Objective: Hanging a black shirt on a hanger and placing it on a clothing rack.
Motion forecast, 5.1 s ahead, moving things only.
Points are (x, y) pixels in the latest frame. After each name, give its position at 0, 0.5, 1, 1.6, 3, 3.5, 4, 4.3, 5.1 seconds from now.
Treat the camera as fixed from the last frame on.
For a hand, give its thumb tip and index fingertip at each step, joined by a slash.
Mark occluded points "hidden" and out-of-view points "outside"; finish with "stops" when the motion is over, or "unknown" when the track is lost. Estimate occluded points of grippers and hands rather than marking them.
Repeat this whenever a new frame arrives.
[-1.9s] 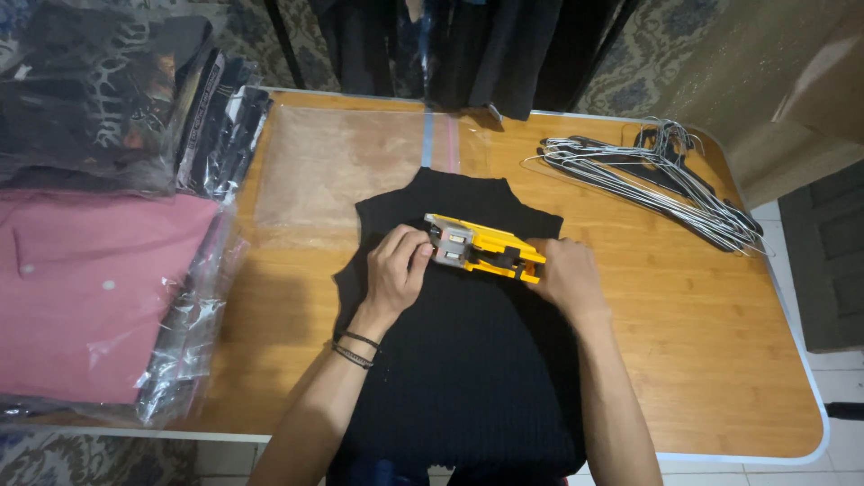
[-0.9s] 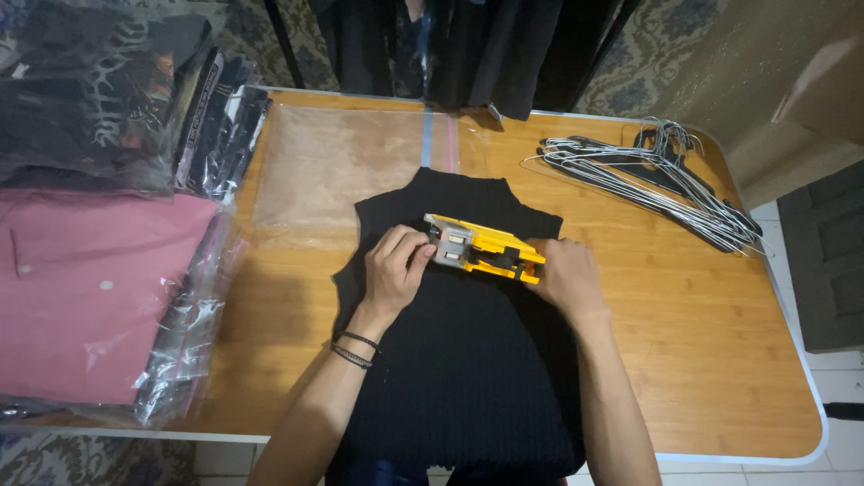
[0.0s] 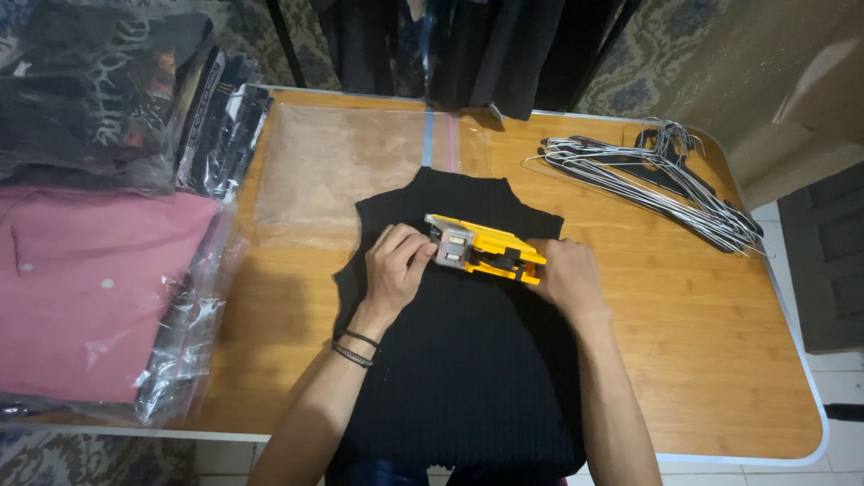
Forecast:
right hand: (518, 268)/(527, 244) (524, 270)/(528, 243) (530, 270)/(531, 242) (533, 278)/(528, 246) (527, 273)/(527, 250) (525, 274)/(525, 253) (530, 275)/(523, 255) stops

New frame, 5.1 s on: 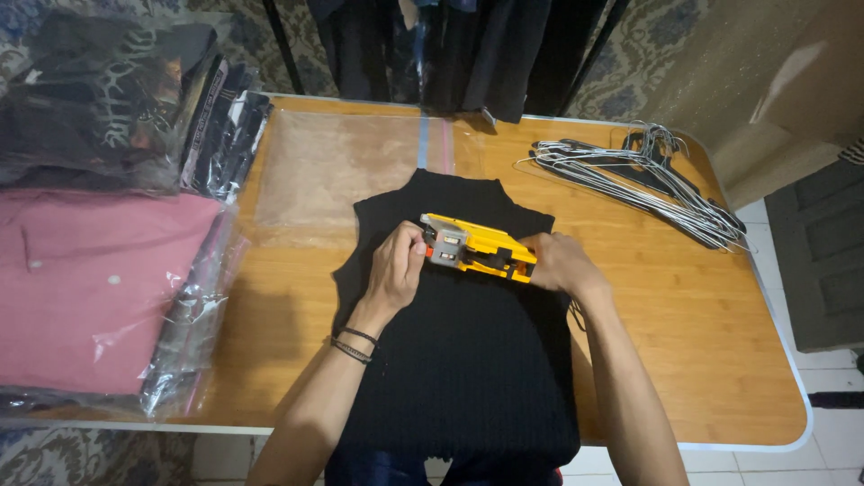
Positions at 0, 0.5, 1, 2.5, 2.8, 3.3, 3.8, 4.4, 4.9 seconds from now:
yellow price label gun: (483, 247) (484, 247) (484, 248) (485, 246) (485, 246) (484, 244) (485, 245) (486, 245) (529, 204)
left hand: (421, 240)/(419, 242) (422, 239)/(417, 244) (427, 236)/(416, 245) (423, 237)/(419, 239) (422, 239)/(420, 241) (424, 237)/(420, 237) (425, 239)/(420, 239) (423, 240)/(420, 241) (426, 232)/(419, 209)
right hand: (525, 267)/(519, 245) (528, 267)/(517, 246) (525, 269)/(516, 247) (521, 268)/(519, 247) (520, 266)/(520, 246) (520, 265)/(519, 245) (516, 265)/(519, 246) (514, 267)/(518, 247) (541, 258)/(552, 254)

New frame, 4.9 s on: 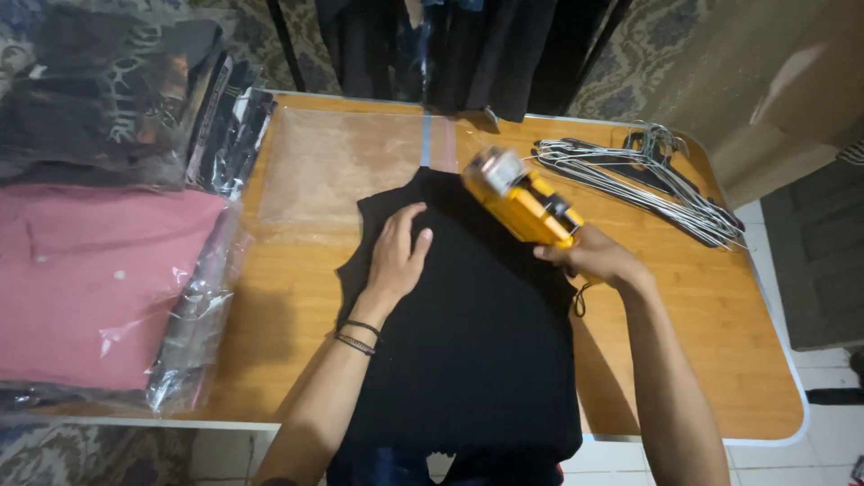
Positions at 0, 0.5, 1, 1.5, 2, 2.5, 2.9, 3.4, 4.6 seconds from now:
yellow price label gun: (527, 203) (498, 206) (514, 209) (511, 211) (503, 205) (480, 199) (481, 199) (480, 204) (525, 210)
left hand: (426, 230)/(418, 208) (448, 256)/(441, 225) (452, 203)/(456, 182) (465, 202)/(453, 200) (457, 212)/(445, 192) (458, 219)/(431, 162) (457, 227)/(429, 165) (445, 224)/(431, 169) (432, 184)/(434, 172)
right hand: (539, 256)/(549, 252) (495, 252)/(490, 255) (506, 254)/(498, 255) (497, 254)/(493, 257) (492, 249)/(486, 251) (484, 240)/(477, 247) (491, 232)/(486, 244) (478, 244)/(475, 252) (532, 267)/(543, 258)

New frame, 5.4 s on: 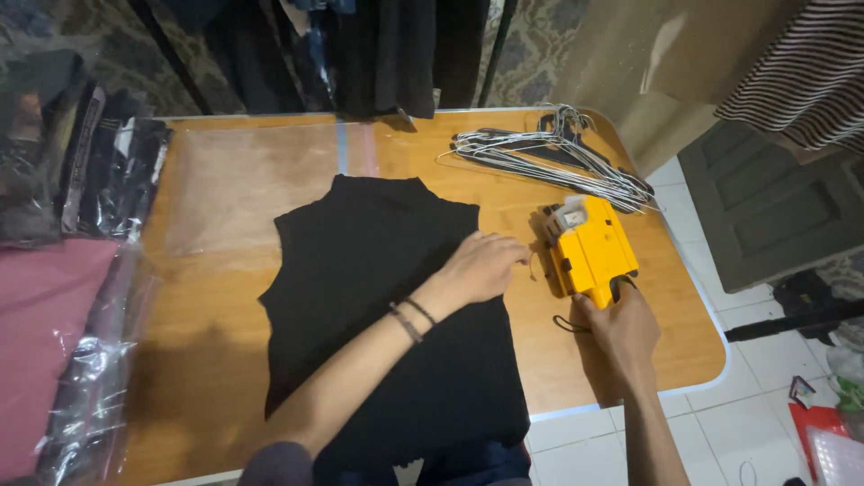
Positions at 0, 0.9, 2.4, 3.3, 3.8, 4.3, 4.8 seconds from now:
silver wire hanger: hidden hidden (547, 147) (516, 168) (498, 223) (484, 237) (481, 232)
left hand: (505, 267)/(524, 261) (541, 293)/(553, 265) (466, 162)/(472, 138) (426, 159)/(430, 158) (386, 309)/(382, 282) (397, 344)/(396, 336) (405, 385)/(403, 340)
right hand: (578, 298)/(610, 294) (588, 304)/(626, 297) (582, 161)/(583, 160) (508, 150)/(510, 160) (521, 206)/(509, 209) (505, 216)/(491, 221) (497, 221)/(481, 214)

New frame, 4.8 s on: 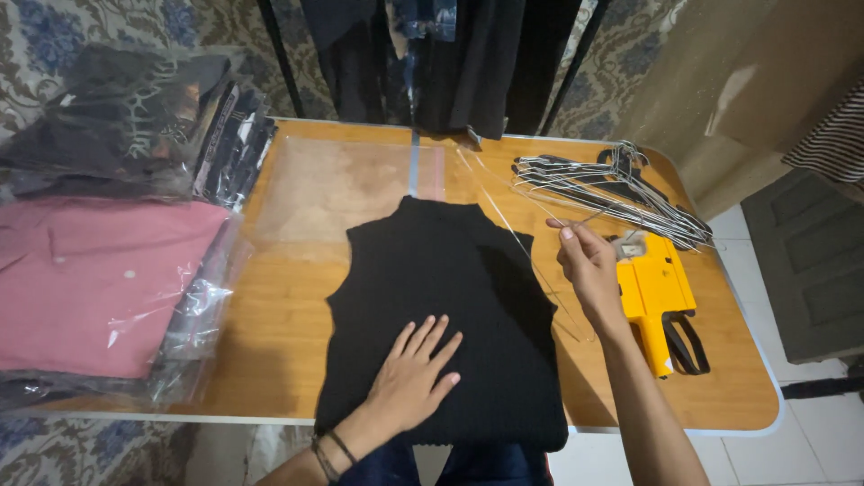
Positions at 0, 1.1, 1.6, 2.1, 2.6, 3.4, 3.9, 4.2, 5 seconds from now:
black sleeveless shirt: (443, 327) (441, 338) (441, 338) (440, 333) (439, 349) stops
silver wire hanger: (545, 240) (489, 312) (493, 315) (491, 322) (496, 298) (504, 298) (500, 304) (503, 305) (585, 215)
left hand: (456, 377)/(458, 334) (391, 205)/(392, 188) (432, 210)/(426, 198) (434, 200)/(426, 199) (431, 283)/(427, 276) (424, 270)/(422, 264) (424, 256)/(422, 257) (396, 273)/(402, 255) (420, 282)/(418, 253)
right hand: (564, 230)/(547, 224) (500, 275)/(489, 288) (501, 283)/(492, 289) (495, 288)/(494, 295) (493, 292)/(485, 280) (483, 290)/(486, 286) (490, 298)/(495, 296) (496, 297)/(501, 300) (620, 212)/(611, 216)

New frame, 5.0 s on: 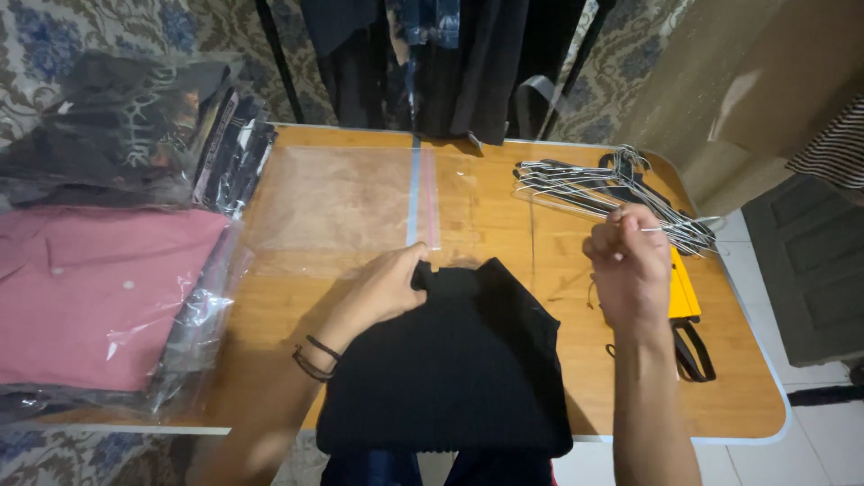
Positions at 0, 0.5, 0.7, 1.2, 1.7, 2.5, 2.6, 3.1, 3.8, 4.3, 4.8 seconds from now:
black sleeveless shirt: (445, 354) (440, 354) (440, 355) (442, 345) (438, 332) (438, 324) (439, 325) (446, 344) (446, 344) (442, 338) (441, 335)
silver wire hanger: (594, 223) (506, 209) (478, 217) (460, 240) (478, 228) (499, 245) (492, 250) (477, 253) (478, 251) (483, 249) (486, 242)
left hand: (425, 291)/(423, 261) (432, 298)/(428, 267) (425, 296)/(428, 265) (409, 277)/(419, 250) (384, 231)/(365, 231) (354, 211)/(356, 198) (357, 208)/(360, 195) (441, 230)/(449, 215) (468, 241)/(472, 223) (391, 251)/(388, 256) (374, 240)/(368, 233)
right hand: (631, 220)/(621, 224) (556, 179)/(537, 187) (503, 199)/(495, 207) (466, 234)/(462, 240) (484, 224)/(481, 231) (511, 245)/(507, 248) (504, 249)/(501, 252) (473, 248)/(469, 251) (483, 247)/(480, 253) (492, 246)/(492, 253) (498, 240)/(492, 242)

